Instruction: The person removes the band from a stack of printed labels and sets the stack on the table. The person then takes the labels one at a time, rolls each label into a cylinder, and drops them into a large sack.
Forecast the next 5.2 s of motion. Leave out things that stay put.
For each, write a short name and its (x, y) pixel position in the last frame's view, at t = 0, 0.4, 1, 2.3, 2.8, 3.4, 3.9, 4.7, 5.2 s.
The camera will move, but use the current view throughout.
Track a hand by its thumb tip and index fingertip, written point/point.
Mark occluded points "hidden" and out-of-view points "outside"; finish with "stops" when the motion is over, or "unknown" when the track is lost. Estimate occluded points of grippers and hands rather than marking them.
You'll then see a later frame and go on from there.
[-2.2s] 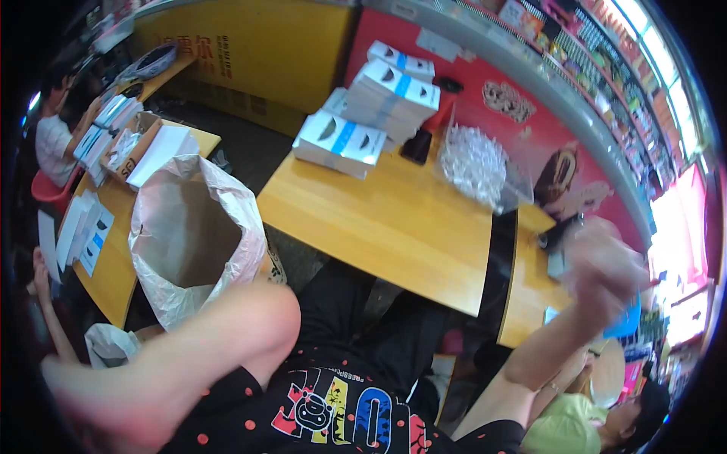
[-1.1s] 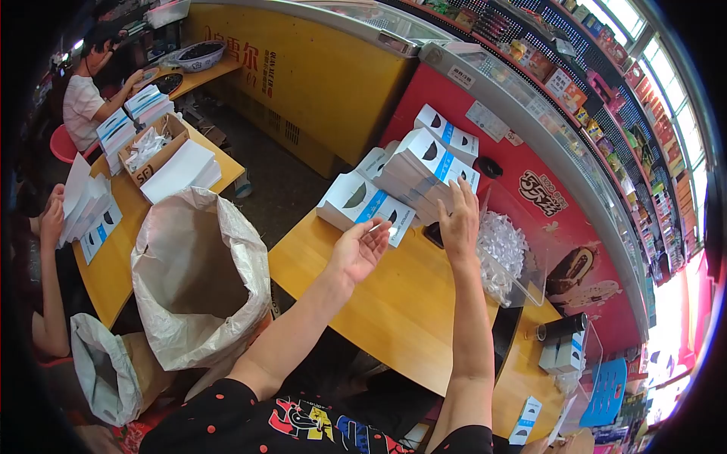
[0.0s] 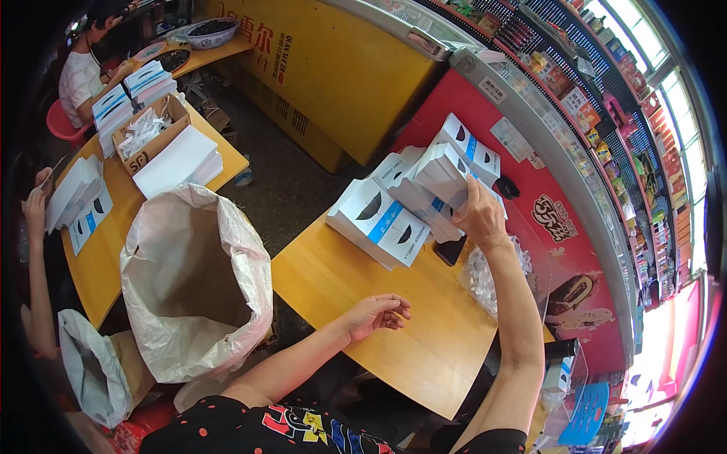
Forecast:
stack of printed labels: (445, 176) (430, 262) (420, 345) (422, 337) (421, 334) (421, 337) (419, 338) (424, 341) (426, 342)
left hand: (397, 300)/(408, 305) (357, 253)/(406, 266) (381, 329)/(397, 321) (405, 381)/(394, 330) (400, 363)/(395, 319) (399, 362)/(395, 327) (401, 363)/(397, 332) stops
right hand: (461, 212)/(471, 177) (447, 300)/(445, 267) (426, 381)/(423, 374) (496, 337)/(460, 302) (494, 339)/(466, 309) (447, 354)/(452, 350) (442, 352)/(445, 353) (466, 337)/(465, 335) (480, 332)/(478, 336)

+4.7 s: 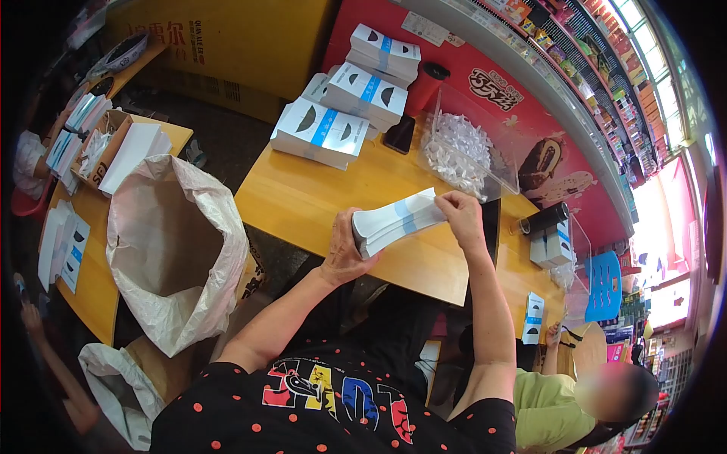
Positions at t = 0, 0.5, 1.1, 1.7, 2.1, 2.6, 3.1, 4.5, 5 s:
stack of printed labels: (398, 221) (398, 219) (375, 218) (375, 247) (376, 263) (356, 222) (351, 213) stops
left hand: (378, 247)/(362, 213) (379, 247)/(362, 210) (363, 242)/(342, 198) (353, 265)/(336, 229) (356, 295)/(361, 290) (349, 274)/(355, 270) (346, 260)/(355, 252) (329, 193)/(330, 178) (321, 193)/(324, 182)
right hand: (434, 201)/(434, 202) (454, 203)/(453, 208) (417, 200)/(418, 202) (416, 198)/(411, 219) (427, 211)/(397, 236) (382, 189)/(372, 197) (371, 178)/(372, 174) (409, 189)/(396, 187) (403, 184)/(400, 178)

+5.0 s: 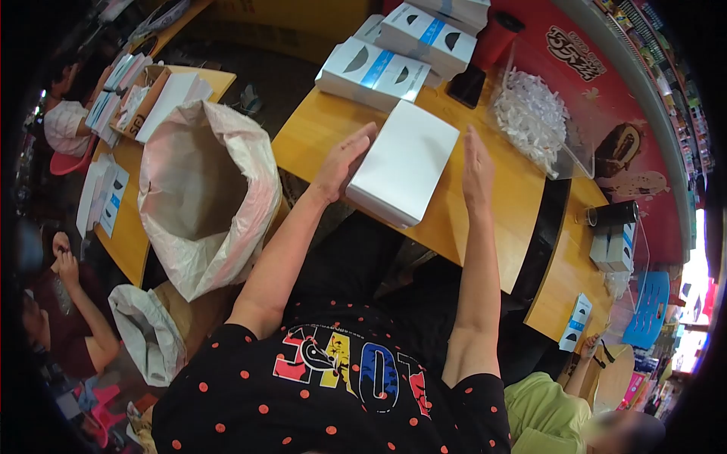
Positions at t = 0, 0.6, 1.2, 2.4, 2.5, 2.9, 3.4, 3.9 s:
printed umbrella label: hidden hidden (397, 172) (456, 234) (462, 233) (444, 233) (431, 230) (428, 229)
left hand: (365, 141)/(373, 129) (319, 208)/(335, 205) (353, 247)/(367, 251) (399, 238)/(418, 226) (393, 235)/(404, 223) (411, 249)/(422, 248) (407, 240)/(416, 235) (403, 234)/(415, 234)
right hand: (465, 140)/(463, 134) (419, 225)/(416, 207) (419, 232)/(419, 225) (486, 247)/(489, 243) (492, 249)/(498, 245) (480, 245)/(487, 237) (466, 243)/(466, 235) (461, 239)/(461, 235)

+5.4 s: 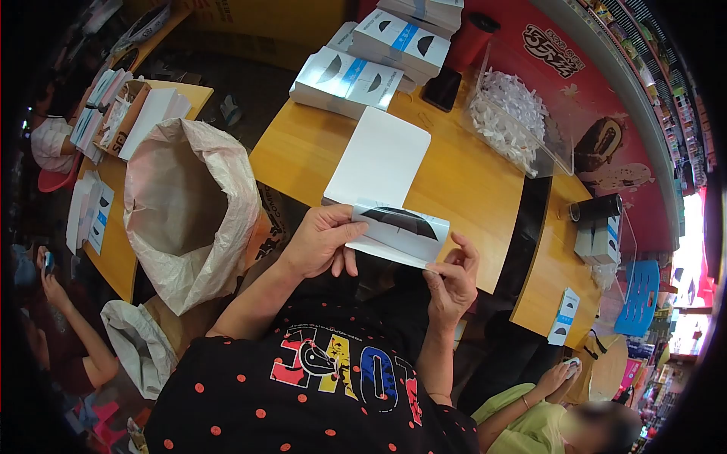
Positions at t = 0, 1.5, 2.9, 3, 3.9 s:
printed umbrella label: (398, 233) (396, 233) (389, 229) (395, 230) (416, 221)
left hand: (362, 226)/(373, 229) (372, 237)/(386, 235) (376, 248)/(381, 237) (379, 250)/(383, 238) (404, 243)/(406, 231)
right hand: (425, 268)/(433, 264) (428, 248)/(428, 242) (429, 256)/(434, 245) (434, 258)/(437, 249) (445, 252)/(451, 244)

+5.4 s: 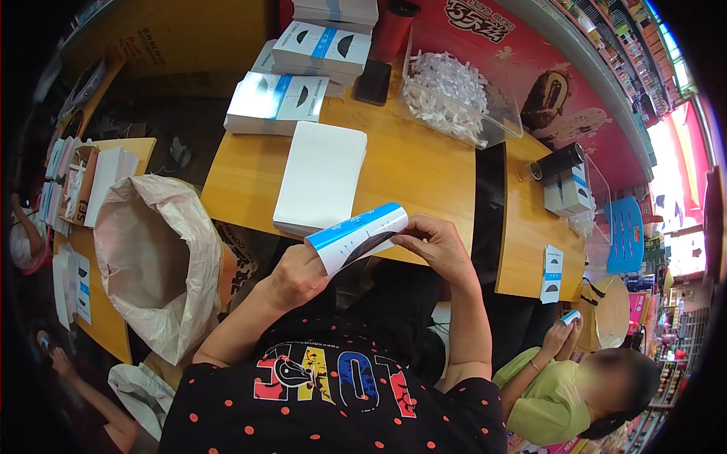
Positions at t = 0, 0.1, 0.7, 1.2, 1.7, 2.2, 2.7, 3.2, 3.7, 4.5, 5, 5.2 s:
printed umbrella label: (357, 237) (356, 239) (359, 242) (362, 236) (352, 218) (329, 219) (347, 212) (340, 217) (344, 222) (333, 237) (331, 226) (330, 229)
white adhesive backing strip: hidden hidden hidden hidden (347, 318) (484, 77) hidden hidden hidden hidden hidden hidden
left hand: (334, 263)/(346, 245) (331, 265)/(348, 243) (333, 262)/(349, 244) (337, 258)/(350, 240) (327, 243)/(338, 226) (307, 229)/(324, 217) (327, 219)/(341, 213) (324, 226)/(336, 217) (327, 232)/(339, 223) (290, 237)/(305, 242) (285, 227)/(302, 227) (280, 222)/(294, 223)
right hand: (397, 236)/(397, 231) (395, 241)/(395, 236) (395, 243)/(394, 244) (403, 254)/(411, 239) (391, 346)/(384, 341) (492, 98)/(497, 87) (391, 225)/(401, 214) (388, 220)/(387, 220) (371, 225)/(365, 222) (374, 227)/(371, 238) (364, 240)/(364, 226) (383, 255)/(392, 233)

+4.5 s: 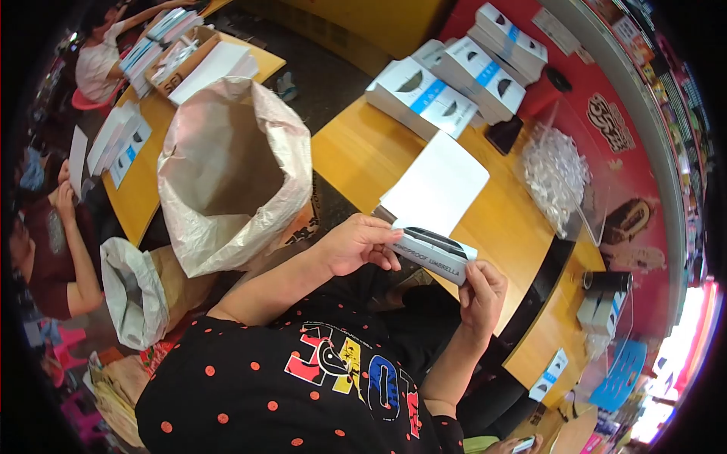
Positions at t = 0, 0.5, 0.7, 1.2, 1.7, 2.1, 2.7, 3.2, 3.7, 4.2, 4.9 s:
printed umbrella label: (434, 252) (438, 241) (433, 242) (427, 247) (434, 278) (387, 258) (212, 204) hidden hidden hidden hidden
printed umbrella label: hidden hidden hidden hidden hidden hidden hidden (433, 202) (358, 275) (431, 294) (461, 257)
left hand: (397, 230)/(406, 241) (397, 219)/(411, 227) (394, 212)/(405, 219) (398, 216)/(411, 223) (408, 234)/(419, 248) (338, 213)/(355, 218) (211, 208)/(207, 200) (343, 266)/(349, 259) (347, 265)/(364, 241) (413, 312)/(432, 311) (421, 271)/(435, 269)
right hand: (471, 262)/(463, 270) (459, 269)/(465, 257) (472, 290)/(492, 276) (436, 304)/(504, 268) (411, 280)/(456, 257) (414, 344)/(475, 248) (432, 254)/(435, 235) (443, 265)/(443, 253) (417, 325)/(411, 322) (467, 293)/(465, 291) (484, 277)/(493, 274)

